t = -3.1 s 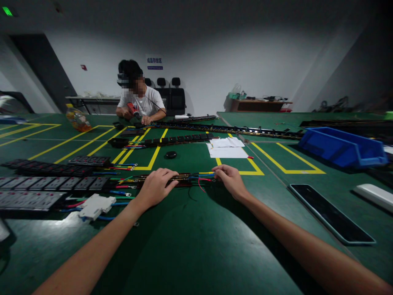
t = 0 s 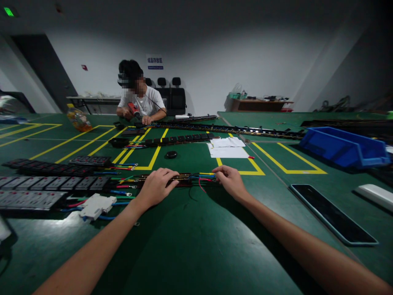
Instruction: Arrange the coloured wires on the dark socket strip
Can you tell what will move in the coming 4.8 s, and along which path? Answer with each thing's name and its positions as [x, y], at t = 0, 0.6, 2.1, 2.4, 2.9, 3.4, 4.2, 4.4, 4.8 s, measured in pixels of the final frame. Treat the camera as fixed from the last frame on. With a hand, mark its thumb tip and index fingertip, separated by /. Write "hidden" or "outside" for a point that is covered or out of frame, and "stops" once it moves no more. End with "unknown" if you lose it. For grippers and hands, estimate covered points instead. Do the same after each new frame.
right hand: [217, 173]/[212, 173] [218, 175]/[212, 172] [218, 168]/[214, 176] [219, 166]/[214, 174] [219, 164]/[213, 172] [219, 173]/[214, 174] [215, 171]/[212, 169] stops

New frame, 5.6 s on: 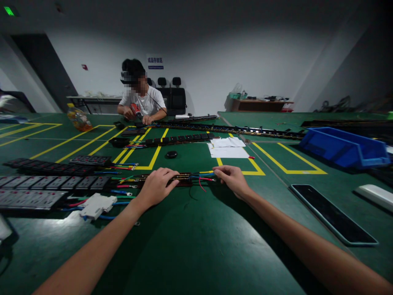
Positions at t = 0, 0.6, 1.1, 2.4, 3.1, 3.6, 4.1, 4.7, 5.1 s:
right hand: [214, 171]/[212, 170] [215, 171]/[211, 171] [214, 169]/[214, 174] [215, 173]/[212, 172] [215, 173]/[215, 170] [216, 173]/[213, 169] [211, 178]/[208, 168] stops

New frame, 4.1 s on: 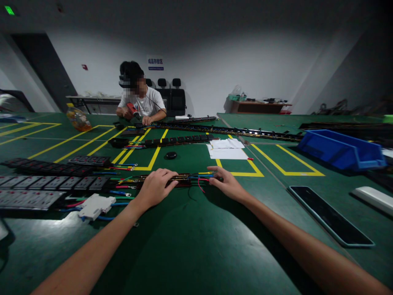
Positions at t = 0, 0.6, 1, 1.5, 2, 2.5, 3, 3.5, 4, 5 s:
right hand: [210, 179]/[207, 169] [211, 179]/[204, 173] [209, 180]/[207, 173] [212, 180]/[205, 177] [209, 180]/[201, 180] [211, 179]/[208, 179] [209, 176]/[206, 175] [211, 178]/[204, 180] [213, 180]/[204, 181] [217, 171]/[220, 184]

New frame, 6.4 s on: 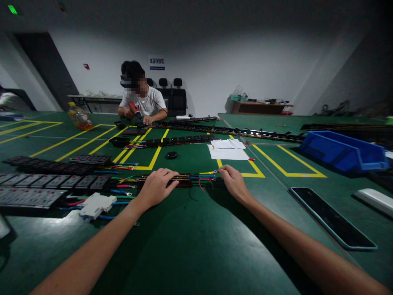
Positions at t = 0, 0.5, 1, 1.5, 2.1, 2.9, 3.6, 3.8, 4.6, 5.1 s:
left hand: [177, 181]/[179, 176] [177, 182]/[179, 176] [177, 164]/[177, 167] [184, 160]/[177, 168] [184, 166]/[178, 174] stops
right hand: [221, 170]/[217, 174] [213, 176]/[211, 175] [212, 175]/[210, 176] [212, 175]/[210, 176] [219, 171]/[215, 171] [213, 178]/[221, 189] [214, 184]/[213, 186] [214, 185]/[212, 186] [216, 176]/[217, 177] [215, 178]/[217, 178]

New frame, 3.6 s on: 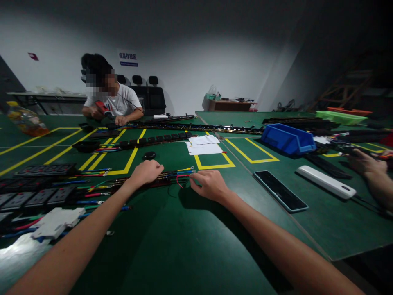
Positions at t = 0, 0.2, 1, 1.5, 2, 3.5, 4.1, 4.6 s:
right hand: [191, 180]/[191, 182] [191, 181]/[190, 182] [193, 172]/[195, 173] [193, 174]/[194, 174] [194, 172]/[192, 172] [197, 166]/[195, 172] [197, 167]/[192, 169] [197, 169]/[199, 182]

